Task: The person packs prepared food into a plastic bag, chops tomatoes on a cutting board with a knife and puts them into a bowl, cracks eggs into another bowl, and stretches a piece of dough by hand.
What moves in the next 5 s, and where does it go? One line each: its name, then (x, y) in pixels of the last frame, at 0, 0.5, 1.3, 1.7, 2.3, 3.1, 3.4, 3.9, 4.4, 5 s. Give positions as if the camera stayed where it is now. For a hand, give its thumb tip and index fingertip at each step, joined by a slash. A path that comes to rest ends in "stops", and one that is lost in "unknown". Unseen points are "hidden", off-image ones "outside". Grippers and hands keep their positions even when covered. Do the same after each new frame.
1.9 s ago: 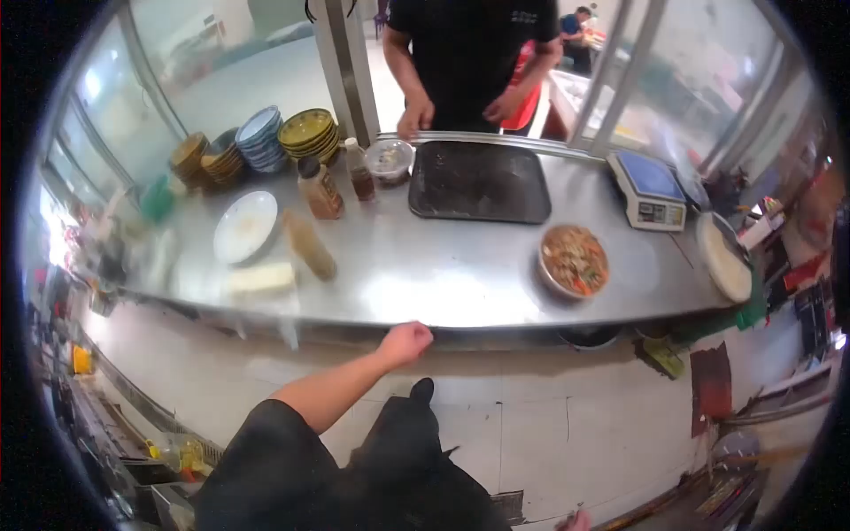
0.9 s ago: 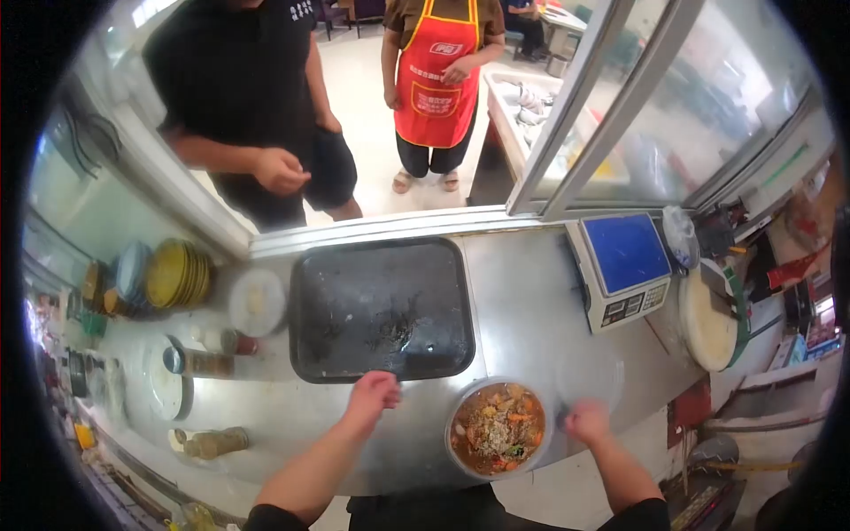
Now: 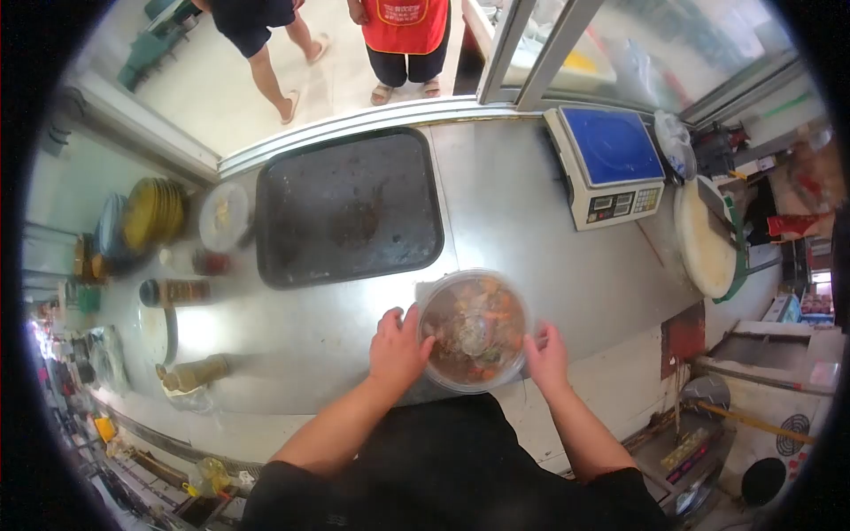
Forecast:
large round plastic container of stew: (473, 332) (473, 332) (473, 332) (473, 332) (473, 332) (465, 338) (411, 298) (331, 231) stops
clear round plastic lid: (474, 328) (476, 331) (470, 336) (472, 337) (470, 335) (464, 336) (407, 295) (326, 229) stops
left hand: (431, 344)/(412, 307) (464, 302)/(459, 267) (413, 333)/(409, 331) (429, 375)/(423, 374) (440, 387)/(424, 376) (410, 340)/(409, 341) (349, 304)/(350, 305) (284, 239)/(286, 243) (330, 295)/(316, 290) (709, 341)/(711, 330)
right hand: (528, 340)/(536, 327) (497, 300)/(501, 272) (530, 324)/(525, 326) (517, 371)/(513, 373) (499, 385)/(504, 384) (526, 298)/(526, 311) (475, 249)/(475, 267) (370, 182)/(377, 197) (512, 267)/(513, 267) (695, 389)/(691, 388)

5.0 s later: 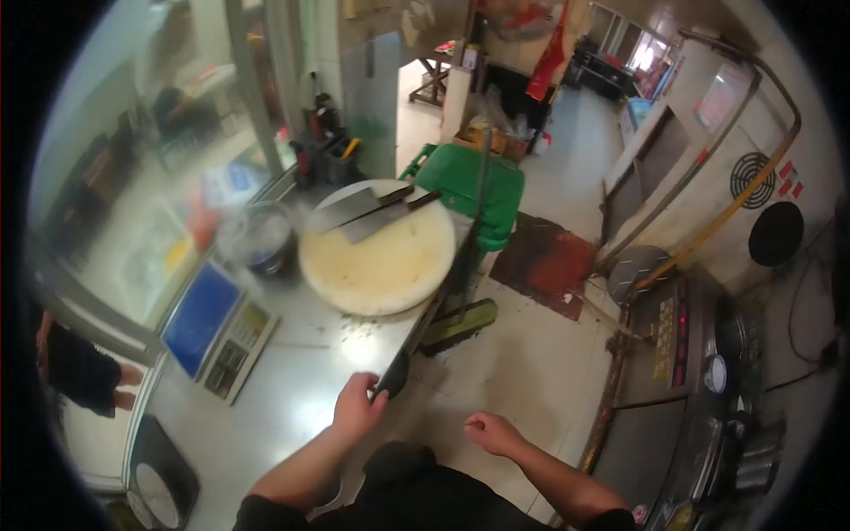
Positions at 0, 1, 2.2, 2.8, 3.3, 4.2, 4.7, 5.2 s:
clear plastic bag with green print: hidden (549, 91) (515, 101) (550, 113) (577, 187) (488, 522) outside (210, 520)
left hand: (381, 396)/(371, 382) (548, 162)/(541, 162) (533, 120)/(525, 122) (564, 134)/(559, 142) (602, 234)/(597, 239) outside unknown
right hand: (462, 429)/(465, 425) (611, 203)/(614, 206) (516, 117)/(520, 121) (560, 134)/(557, 144) (575, 205)/(571, 209) (443, 483)/(415, 493) (243, 529)/(220, 527) outside/(230, 510)

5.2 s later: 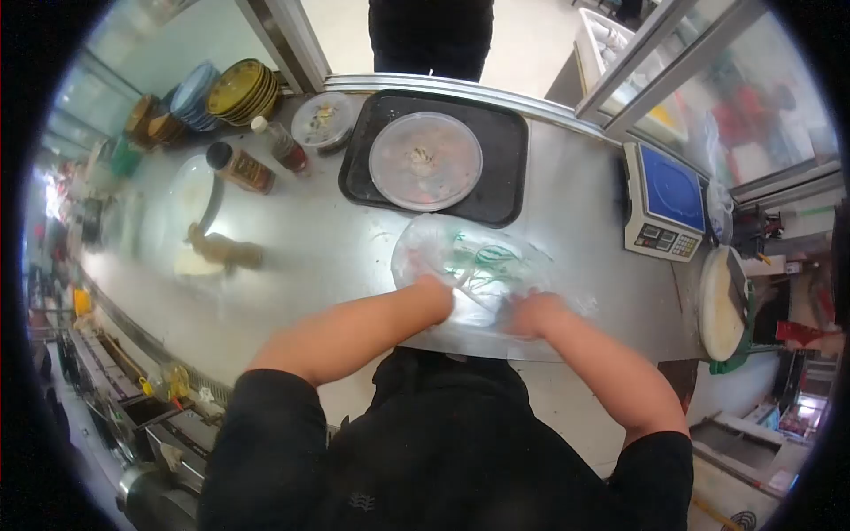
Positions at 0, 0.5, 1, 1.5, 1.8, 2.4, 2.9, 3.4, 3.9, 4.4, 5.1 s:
large round plastic container of stew: (425, 163) (425, 163) (425, 163) (425, 163) (425, 163) (419, 154) (450, 175) (468, 277) stops
clear round plastic lid: (425, 159) (425, 159) (425, 159) (425, 159) (425, 159) (417, 149) (449, 170) (467, 274) stops
clear plastic bag with green print: (478, 281) (446, 284) (450, 280) (459, 279) (452, 262) (456, 277) (456, 277) (456, 277) (464, 279) (462, 275) (478, 276)
left hand: (440, 316)/(438, 303) (407, 272)/(415, 261) (399, 288)/(398, 283) (368, 291)/(392, 245) (392, 275)/(394, 255) (371, 154)/(366, 157) (381, 169)/(371, 172) (418, 284)/(406, 285) (403, 318)/(396, 321) (428, 306)/(435, 300) (427, 274)/(440, 259)
right hand: (509, 338)/(515, 303) (501, 279)/(501, 272) (499, 269)/(492, 265) (541, 291)/(505, 248) (502, 272)/(489, 254) (467, 137)/(471, 141) (523, 162)/(534, 166) (518, 270)/(526, 269) (545, 274)/(543, 285) (522, 273)/(510, 267) (566, 247)/(547, 246)

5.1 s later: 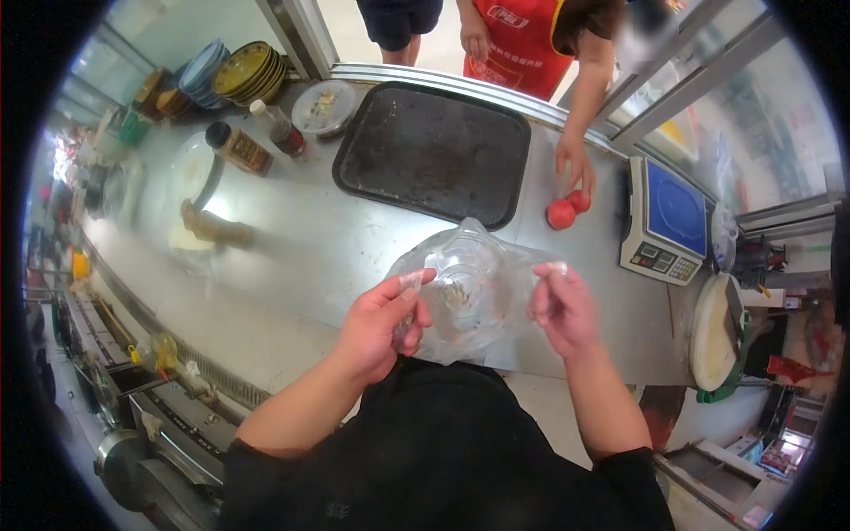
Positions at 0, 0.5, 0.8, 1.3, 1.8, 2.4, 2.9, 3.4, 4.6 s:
large round plastic container of stew: (458, 289) (449, 303) (411, 291) (407, 293) (407, 293) (407, 293) hidden hidden hidden
clear round plastic lid: (458, 287) (449, 300) (411, 288) (408, 292) (408, 292) (408, 292) hidden hidden hidden
clear plastic bag with green print: (465, 292) (445, 301) (374, 292) (319, 242) (278, 223) (277, 228) (309, 257) (368, 279) (388, 294)
small lidded plastic food container: (324, 108) (324, 108) (324, 108) (324, 108) (318, 105) (256, 95) (320, 264) (340, 272) (381, 280)
left hand: (413, 287)/(429, 271) (350, 284)/(382, 281) (282, 229)/(308, 235) (291, 282)/(299, 294) (270, 270)/(279, 284) (255, 234)/(275, 238) (244, 240)/(263, 227) (297, 289)/(316, 257) (361, 267)/(357, 225)
right hand: (559, 271)/(539, 269) (555, 346)/(531, 350) (524, 328)/(495, 331) (501, 219)/(516, 191) (342, 117)/(347, 125) (339, 93)/(338, 98) (400, 296)/(399, 294) (454, 297)/(465, 292) (482, 295)/(510, 266)

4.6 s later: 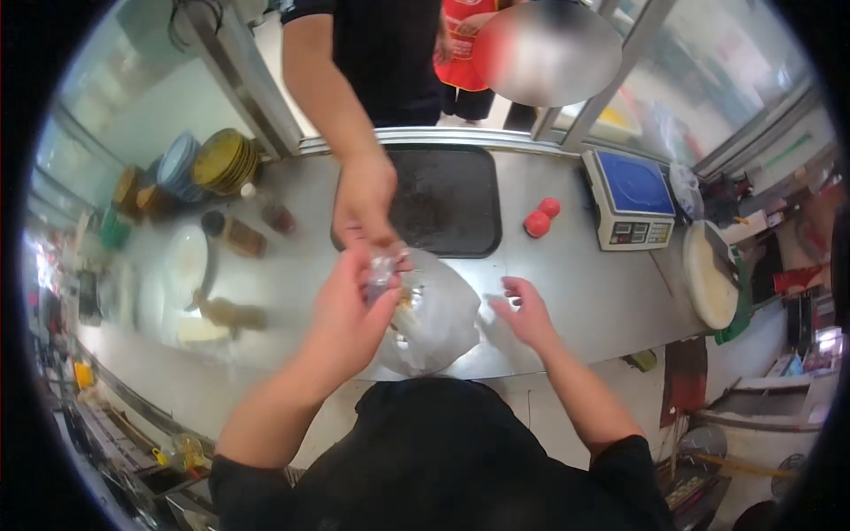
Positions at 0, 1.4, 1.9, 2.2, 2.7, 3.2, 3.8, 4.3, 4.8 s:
clear plastic bag with green print: (425, 313) (214, 307) hidden hidden hidden hidden hidden hidden hidden
red tomato with stem: (537, 224) hidden (132, 386) (94, 381) (76, 366) (61, 349) (52, 330) (56, 298) (57, 294)
small red tomato: (549, 208) hidden (128, 390) (92, 387) (74, 369) (59, 351) (53, 335) (53, 294) (54, 288)
left hand: (396, 299)/(383, 267) (245, 478)/(245, 475) (191, 490)/(195, 493) (186, 497)/(190, 499) (91, 405)/(93, 406) (96, 408)/(97, 410) (52, 333)/(54, 331) (53, 294)/(53, 292) (55, 290)/(54, 286)
right hand: (492, 308)/(508, 277) (324, 454)/(326, 461) (123, 390)/(128, 390) (87, 382)/(92, 385) (71, 366)/(74, 368) (57, 348)/(59, 350) (50, 331)/(51, 332) (55, 299)/(55, 296) (56, 297)/(56, 292)

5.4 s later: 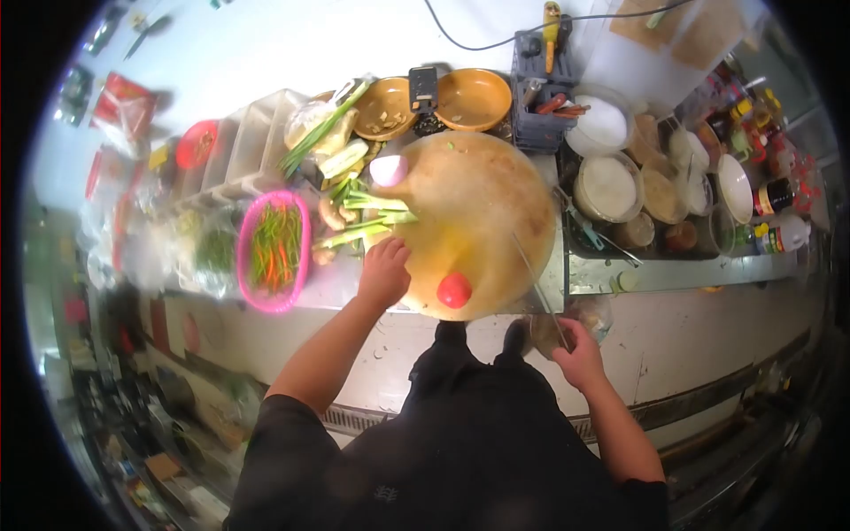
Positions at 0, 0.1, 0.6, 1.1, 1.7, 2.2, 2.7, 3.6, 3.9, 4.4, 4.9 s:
red tomato with stem: (454, 289) (454, 289) (505, 270) (513, 272) (515, 275) (500, 273) (487, 275) (470, 261) (478, 245) stops
steel cleaver with dark handle: (537, 285) (532, 281) (538, 289) (527, 299) (535, 278) (512, 276) (493, 261) (589, 328) (541, 302) (489, 268) (487, 261)
left hand: (400, 270)/(409, 250) (411, 270)/(422, 252) (509, 292)/(507, 251) (517, 295)/(513, 256) (518, 295)/(517, 258) (502, 292)/(501, 255) (487, 296)/(484, 259) (473, 279)/(469, 243) (477, 263)/(473, 223) (475, 266)/(466, 229) (462, 257)/(455, 225)
right hand: (557, 349)/(562, 321) (549, 357)/(556, 329) (541, 363)/(537, 355) (544, 366)/(542, 357) (549, 349)/(535, 355) (529, 338)/(520, 339) (516, 319)/(512, 318) (570, 379)/(573, 371) (549, 371)/(540, 365) (507, 338)/(508, 334) (504, 315)/(505, 311)

